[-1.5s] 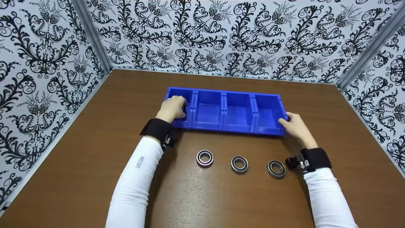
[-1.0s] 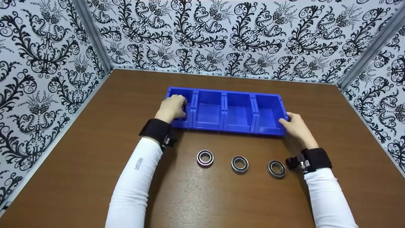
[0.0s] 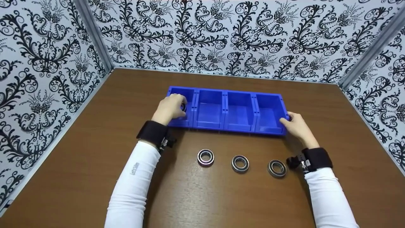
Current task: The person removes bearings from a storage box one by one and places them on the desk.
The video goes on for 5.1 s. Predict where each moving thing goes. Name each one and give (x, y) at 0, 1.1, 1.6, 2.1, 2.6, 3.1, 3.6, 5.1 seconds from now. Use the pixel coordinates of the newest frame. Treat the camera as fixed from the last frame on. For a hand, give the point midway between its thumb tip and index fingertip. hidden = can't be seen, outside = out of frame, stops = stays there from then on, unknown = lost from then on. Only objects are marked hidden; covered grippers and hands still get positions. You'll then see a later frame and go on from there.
metal ball bearing: (181, 107) (180, 107) (179, 108) (179, 109) (178, 112) (177, 116) (176, 119) (173, 134)
left hand: (185, 110) (184, 111) (184, 111) (184, 114) (184, 117) (181, 120) (179, 124) (177, 139)

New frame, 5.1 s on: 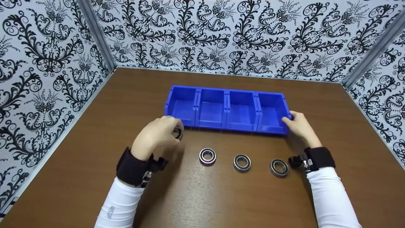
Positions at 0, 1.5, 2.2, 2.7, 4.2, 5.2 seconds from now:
metal ball bearing: (175, 133) (175, 145) (175, 148) (174, 150) stops
left hand: (179, 138) (178, 151) (177, 153) (177, 155) (175, 157) (175, 157)

